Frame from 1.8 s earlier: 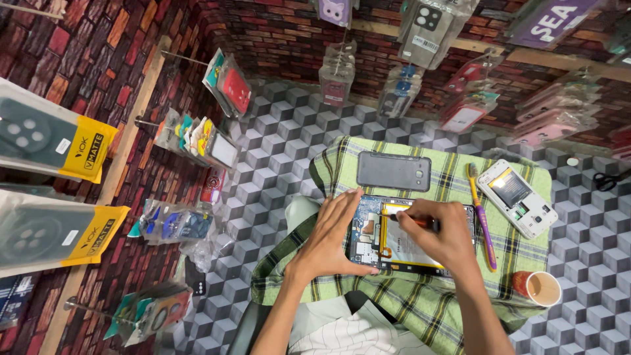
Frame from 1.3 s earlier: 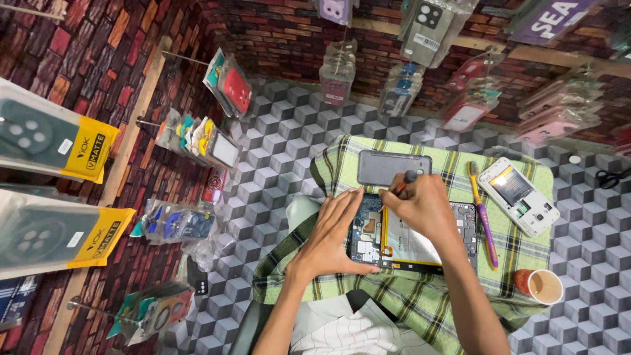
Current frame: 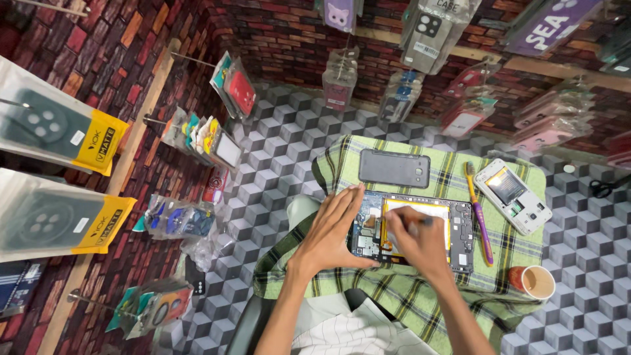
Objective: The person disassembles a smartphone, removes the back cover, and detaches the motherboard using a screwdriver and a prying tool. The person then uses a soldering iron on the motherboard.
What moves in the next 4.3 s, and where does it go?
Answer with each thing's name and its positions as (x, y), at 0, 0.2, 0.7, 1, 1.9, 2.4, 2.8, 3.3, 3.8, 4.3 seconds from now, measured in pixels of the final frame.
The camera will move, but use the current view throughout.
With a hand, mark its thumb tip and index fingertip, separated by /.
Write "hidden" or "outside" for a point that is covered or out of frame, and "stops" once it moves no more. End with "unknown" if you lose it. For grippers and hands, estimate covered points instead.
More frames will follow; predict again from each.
orange and black screwdriver: (416, 226) (411, 264) (406, 269) (398, 270) (392, 270) (393, 272) (395, 255) (373, 288) (394, 261) (379, 281)
left hand: (374, 265)/(360, 183) (372, 267)/(362, 187) (370, 269)/(368, 191) stops
right hand: (391, 213)/(389, 216) (393, 250)/(389, 243) (390, 252)/(389, 246) (384, 255)/(384, 249) (383, 248)/(384, 247) (380, 254)/(383, 251) (383, 241)/(387, 248) (368, 260)/(371, 249) (380, 244)/(382, 245) (369, 255)/(376, 255)

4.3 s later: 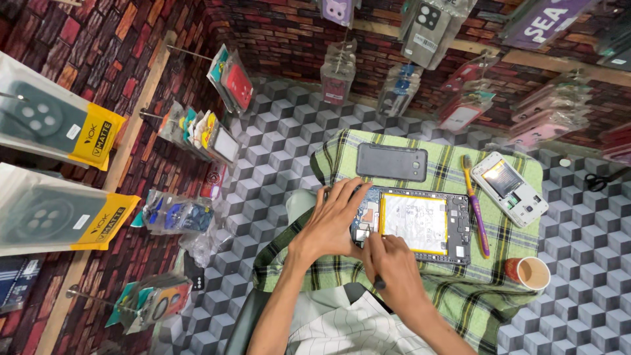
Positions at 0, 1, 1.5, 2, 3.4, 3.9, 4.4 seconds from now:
orange and black screwdriver: (378, 274) (400, 262) (401, 260) (401, 260) (406, 261) (412, 254) (398, 244)
right hand: (367, 249)/(374, 249) (385, 241)/(383, 236) (387, 238)/(385, 237) (386, 238)/(385, 238) (390, 239)/(389, 240) (394, 233)/(388, 233) (383, 233)/(381, 227)

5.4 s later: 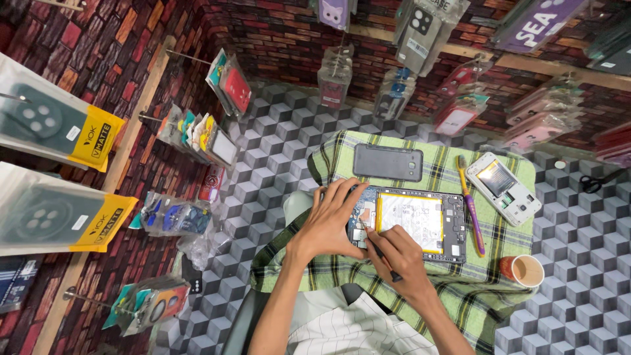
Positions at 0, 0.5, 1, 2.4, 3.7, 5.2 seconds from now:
orange and black screwdriver: (381, 254) (378, 257) (387, 239) (376, 258) (397, 252) (405, 253)
right hand: (367, 242)/(368, 229) (366, 245)/(365, 233) (371, 228)/(373, 227) (366, 247)/(363, 231) (379, 238)/(383, 241) (385, 244)/(385, 228)

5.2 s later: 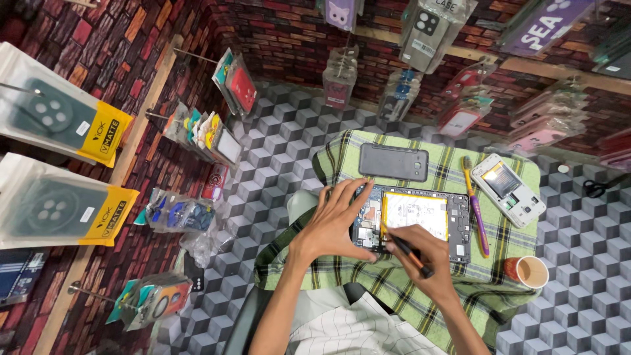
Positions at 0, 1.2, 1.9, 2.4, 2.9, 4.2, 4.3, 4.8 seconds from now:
orange and black screwdriver: (408, 253) (397, 277) (423, 254) (420, 233) (424, 223) (409, 225) stops
right hand: (388, 245)/(389, 229) (386, 267)/(383, 257) (402, 234)/(396, 224) (394, 217)/(395, 215) (396, 209)/(398, 218) (386, 215)/(383, 212) stops

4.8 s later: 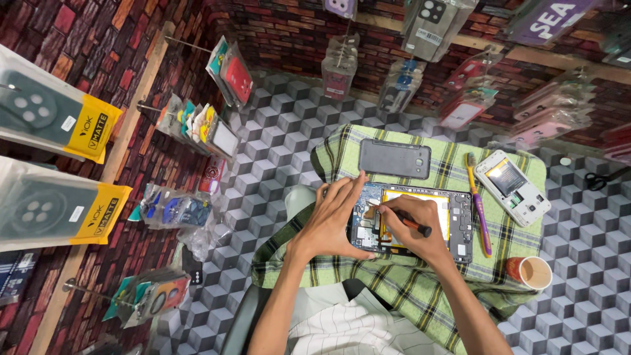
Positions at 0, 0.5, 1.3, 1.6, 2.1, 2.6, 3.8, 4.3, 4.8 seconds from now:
orange and black screwdriver: (406, 222) (406, 221) (421, 217) (457, 190) (449, 186) (379, 215) (402, 241) (397, 216) (412, 267)
yellow and purple toothbrush: (478, 203) (478, 203) (478, 203) (467, 166) (476, 200) (411, 214) (430, 242) (424, 219) (429, 252)
opened tablet with exposed battery: (411, 221) (411, 221) (404, 211) (401, 208) (404, 207) (410, 210) stops
left hand: (369, 258)/(360, 172) (370, 258)/(360, 171) (363, 248)/(354, 163) (360, 244)/(350, 160) (365, 243)/(355, 159) (367, 240)/(341, 153) (369, 244)/(346, 155) stops
right hand: (385, 210)/(381, 207) (385, 207)/(382, 204) (403, 208)/(400, 197) (448, 180)/(458, 178) (452, 185)/(457, 170) (376, 210)/(372, 198) (399, 238)/(390, 223) (394, 218)/(387, 201) (406, 256)/(389, 242)

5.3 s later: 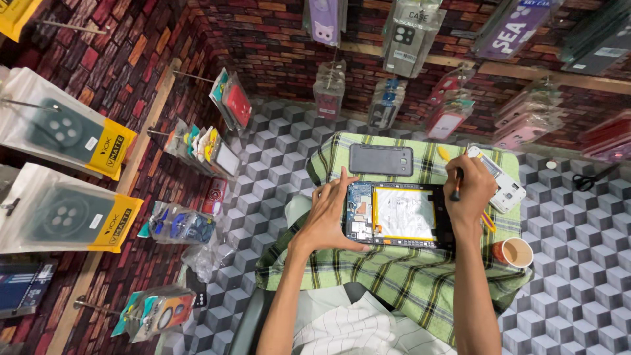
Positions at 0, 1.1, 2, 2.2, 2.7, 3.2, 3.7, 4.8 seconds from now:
orange and black screwdriver: (456, 185) (396, 223) (405, 229) (406, 224) (414, 219) (405, 258) (396, 242) (561, 288)
opened tablet with exposed battery: (400, 214) (396, 211) (401, 204) (405, 197) (408, 189) (339, 173) (317, 162) (385, 228)
black tablet back cover: hidden hidden (392, 233) (392, 233) (392, 233) (392, 233) (410, 223) (548, 213)
left hand: (365, 251)/(341, 167) (358, 248)/(352, 169) (361, 225)/(355, 190) (349, 211)/(356, 185) (366, 188)/(369, 179) (300, 181)/(292, 179) (278, 179)/(271, 178) (334, 246)/(355, 243)
right hand: (454, 168)/(451, 165) (384, 254)/(383, 209) (395, 227)/(393, 219) (398, 226)/(395, 216) (398, 204)/(403, 200) (378, 243)/(398, 243) (390, 243)/(396, 247) (555, 240)/(567, 273)

